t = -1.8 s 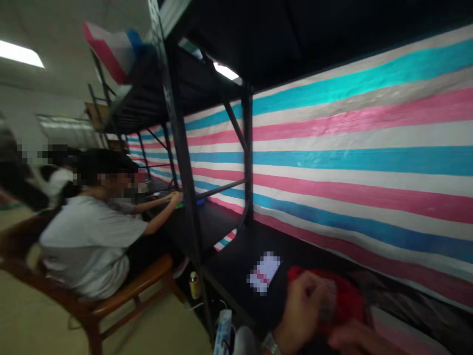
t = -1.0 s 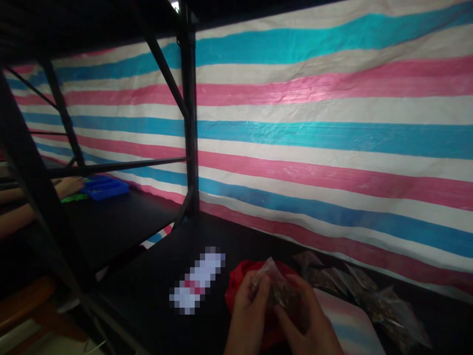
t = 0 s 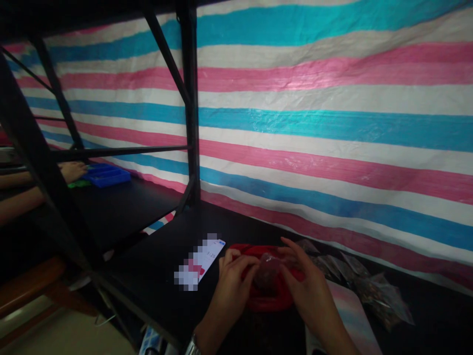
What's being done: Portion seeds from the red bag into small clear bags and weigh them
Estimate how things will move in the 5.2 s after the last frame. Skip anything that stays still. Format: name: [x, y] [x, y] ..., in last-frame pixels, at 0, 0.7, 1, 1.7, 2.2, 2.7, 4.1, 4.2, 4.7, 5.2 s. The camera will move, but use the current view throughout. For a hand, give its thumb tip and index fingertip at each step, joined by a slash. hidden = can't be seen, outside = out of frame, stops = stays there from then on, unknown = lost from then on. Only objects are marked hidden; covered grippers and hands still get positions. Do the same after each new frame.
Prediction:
small clear seed bag: [270, 270] [275, 264] [310, 250] [386, 306] outside stops
small clear seed bag: [387, 300] [387, 300] [387, 300] [387, 300] [369, 269] [283, 266] [283, 257] [279, 259] [276, 261] [274, 263]
left hand: [254, 265]/[262, 265] [256, 261]/[262, 260] [246, 257]/[248, 253] [238, 255]/[239, 252] [285, 275]/[286, 273] [288, 269]/[284, 286] [244, 257]/[237, 243] [244, 261]/[237, 245] [246, 259]/[240, 243] [251, 260]/[256, 255]
right hand: [280, 263]/[279, 239] [277, 259]/[275, 243] [321, 250]/[323, 239] [404, 299]/[410, 307] [363, 267]/[357, 274] [282, 280]/[288, 291] [280, 255]/[289, 245] [277, 258]/[282, 246] [277, 259]/[279, 249] [274, 262]/[275, 248]

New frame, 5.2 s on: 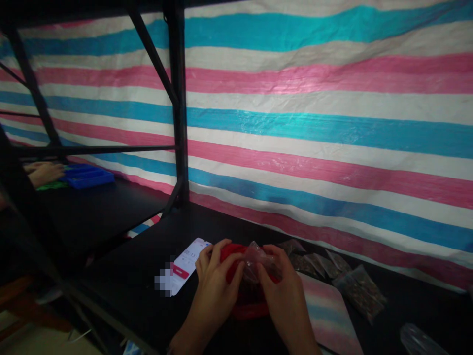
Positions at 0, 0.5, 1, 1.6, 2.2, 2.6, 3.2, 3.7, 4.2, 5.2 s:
small clear seed bag: [259, 262] [279, 260] [416, 339] hidden hidden hidden hidden hidden hidden hidden
small clear seed bag: [362, 292] [362, 292] [362, 292] [352, 272] [292, 287] [273, 267] [270, 269] [269, 257] [259, 255] [260, 266]
left hand: [236, 261]/[242, 256] [238, 257]/[241, 251] [220, 249]/[220, 240] [238, 260]/[238, 255] [285, 272]/[286, 287] [282, 266]/[274, 282] [263, 267]/[260, 281] [237, 247]/[237, 247] unknown
right hand: [257, 261]/[260, 248] [299, 250]/[298, 247] [446, 331]/[449, 324] [363, 278]/[359, 276] [302, 281]/[296, 273] [271, 276]/[272, 285] [276, 259]/[276, 272] [274, 254]/[277, 248] [266, 255]/[263, 250] [273, 265]/[277, 250]

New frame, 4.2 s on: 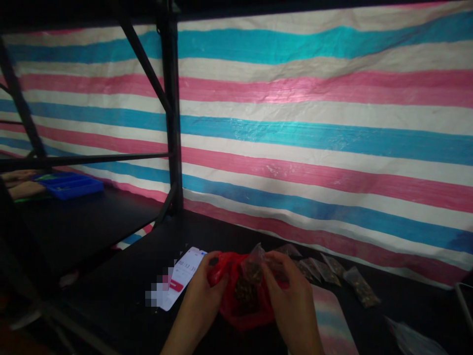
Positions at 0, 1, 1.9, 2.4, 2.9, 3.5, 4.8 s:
small clear seed bag: [256, 263] [257, 274] [331, 259] [410, 340] hidden hidden hidden
small clear seed bag: [362, 287] [362, 287] [362, 287] [362, 287] [359, 271] [283, 288] [251, 269]
right hand: [262, 263]/[259, 257] [270, 272]/[274, 257] [343, 260]/[346, 260] [403, 316]/[409, 296] [368, 278]/[366, 273] [296, 295]/[286, 278] [257, 281]/[251, 278]

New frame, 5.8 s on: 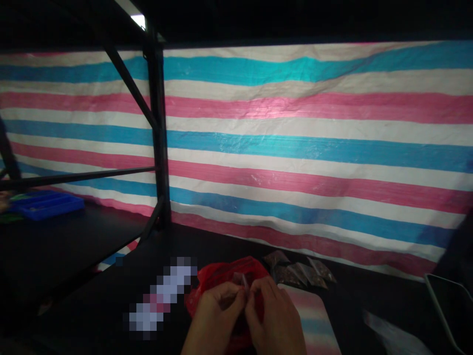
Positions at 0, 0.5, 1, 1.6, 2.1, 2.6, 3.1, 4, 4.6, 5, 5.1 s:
small clear seed bag: [242, 285] [238, 288] [240, 279] [240, 283] [236, 298] [236, 288] [237, 286] [364, 284] [373, 323] hidden hidden
small clear seed bag: [322, 270] [322, 270] [322, 270] [322, 270] [322, 270] [322, 270] [322, 270] [322, 270] [322, 270] [316, 266] [312, 268]
left hand: [251, 294]/[247, 306] [237, 286]/[233, 297] [224, 275]/[226, 275] [224, 283]/[233, 273] [229, 277]/[236, 282] [232, 296]/[238, 275] [225, 288]/[237, 276] [207, 272]/[211, 264] [202, 270]/[206, 263] [199, 270]/[204, 262] [195, 269]/[200, 262]
right hand: [253, 293]/[248, 298] [262, 277]/[255, 286] [249, 272]/[250, 264] [238, 286]/[238, 260] [247, 278]/[243, 260] [248, 277]/[241, 267] [245, 280]/[240, 264] [379, 284]/[385, 281] [398, 322]/[379, 304] [324, 270]/[321, 271] [317, 265]/[315, 273]

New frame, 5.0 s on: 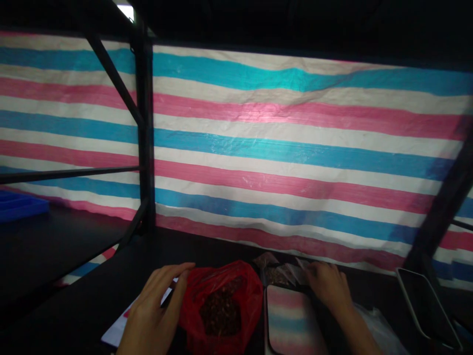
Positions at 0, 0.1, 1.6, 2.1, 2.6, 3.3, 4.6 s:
small clear seed bag: [304, 266] [301, 268] [234, 279] [232, 296] [232, 285] stops
left hand: [188, 276]/[193, 267] [183, 275]/[189, 268] [238, 285]/[229, 306] [231, 289]/[227, 305] [224, 275]/[224, 291] [213, 292]/[225, 283] [228, 283]/[229, 286]
right hand: [311, 269]/[308, 271] [305, 265]/[303, 273] [228, 292]/[224, 306] [239, 284]/[237, 298] [244, 273]/[240, 272] [228, 286]/[231, 260] [252, 280]/[245, 270]

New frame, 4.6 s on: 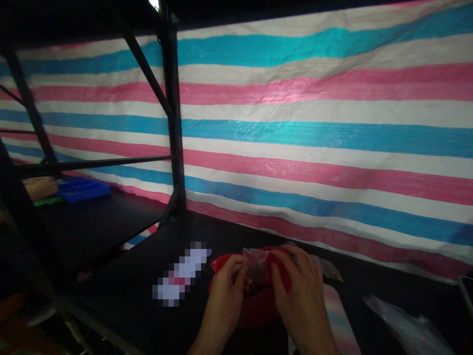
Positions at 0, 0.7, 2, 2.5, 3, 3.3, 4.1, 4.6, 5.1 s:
small clear seed bag: [256, 263] [261, 261] [397, 307] [384, 317] hidden hidden hidden hidden hidden
small clear seed bag: [327, 268] [327, 268] [327, 268] [327, 268] [326, 267] [316, 264] [253, 258] [260, 273] [259, 263]
left hand: [253, 263]/[254, 266] [250, 266]/[258, 258] [220, 250]/[219, 246] [220, 251]/[219, 246] [224, 251]/[225, 249] [223, 254]/[226, 254] [261, 258]/[255, 266] [264, 267]/[264, 280] [253, 251]/[249, 271]
right hand: [277, 264]/[270, 254] [271, 267]/[262, 264] [430, 305]/[428, 298] [417, 339]/[384, 315] [340, 263]/[331, 262] [325, 265]/[321, 270] [249, 263]/[257, 256] [257, 269]/[268, 265] [277, 255]/[274, 258]

